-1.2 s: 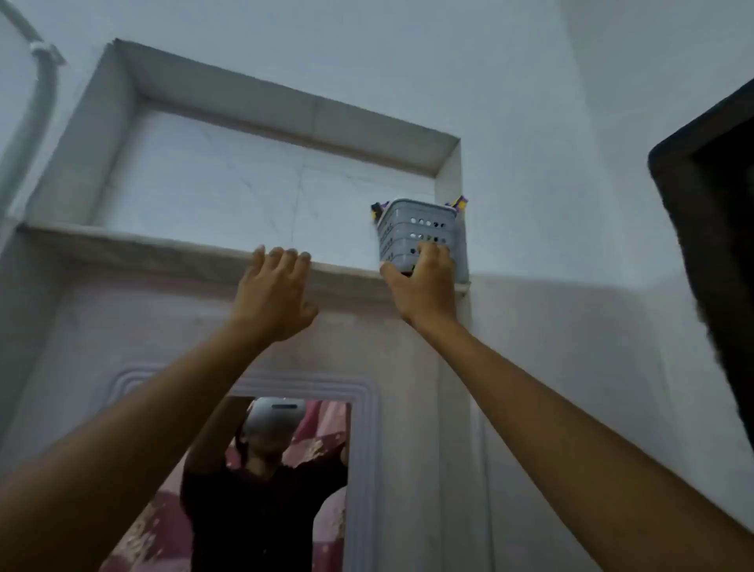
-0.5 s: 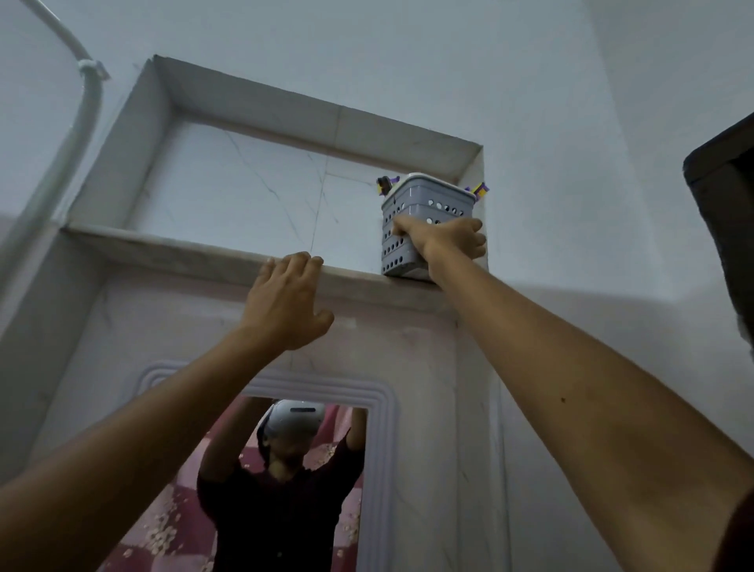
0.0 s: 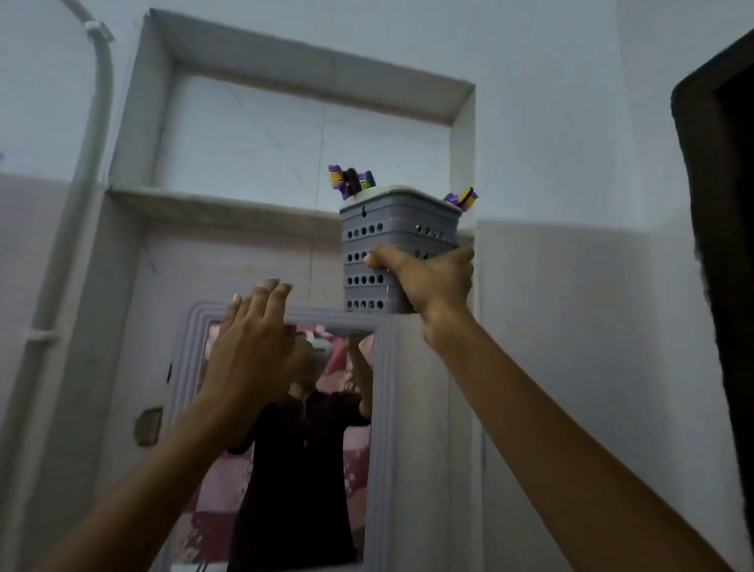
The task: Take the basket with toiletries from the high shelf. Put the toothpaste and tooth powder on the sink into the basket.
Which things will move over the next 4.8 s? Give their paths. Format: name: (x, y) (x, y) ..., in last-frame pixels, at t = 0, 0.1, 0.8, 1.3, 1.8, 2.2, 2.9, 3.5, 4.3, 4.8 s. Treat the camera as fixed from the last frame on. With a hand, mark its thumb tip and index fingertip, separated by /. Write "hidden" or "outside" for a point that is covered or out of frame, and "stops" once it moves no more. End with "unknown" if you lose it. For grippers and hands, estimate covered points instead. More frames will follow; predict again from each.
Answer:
grey perforated toothbrush basket: (398, 250) (388, 310) outside outside outside outside outside outside outside outside
left hand: (313, 337)/(288, 287) (309, 384)/(282, 336) outside outside outside outside outside outside outside outside
right hand: (364, 252)/(432, 245) (353, 318)/(425, 295) outside outside outside outside outside outside outside outside

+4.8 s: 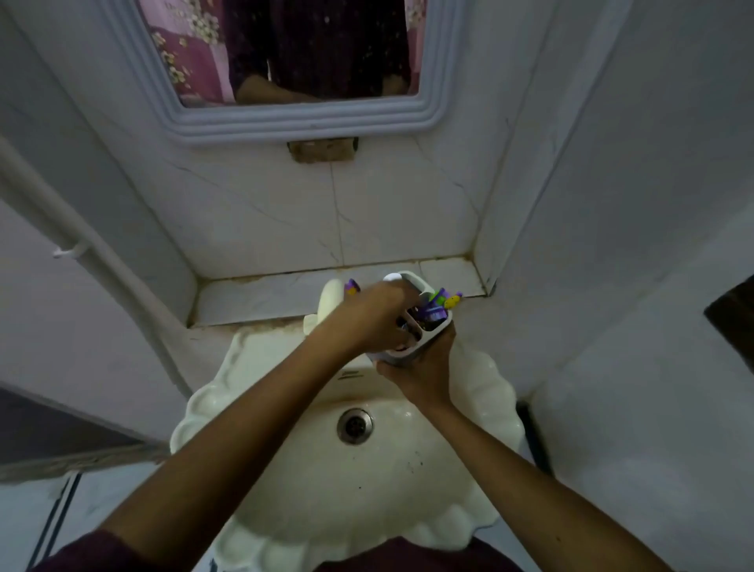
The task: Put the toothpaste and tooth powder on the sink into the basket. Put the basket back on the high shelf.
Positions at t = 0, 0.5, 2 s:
grey perforated toothbrush basket: (415, 321) (406, 292) hidden
left hand: (409, 328)/(411, 310) (276, 283)/(267, 271) unknown
right hand: (377, 361)/(432, 317) (376, 326)/(440, 280) unknown

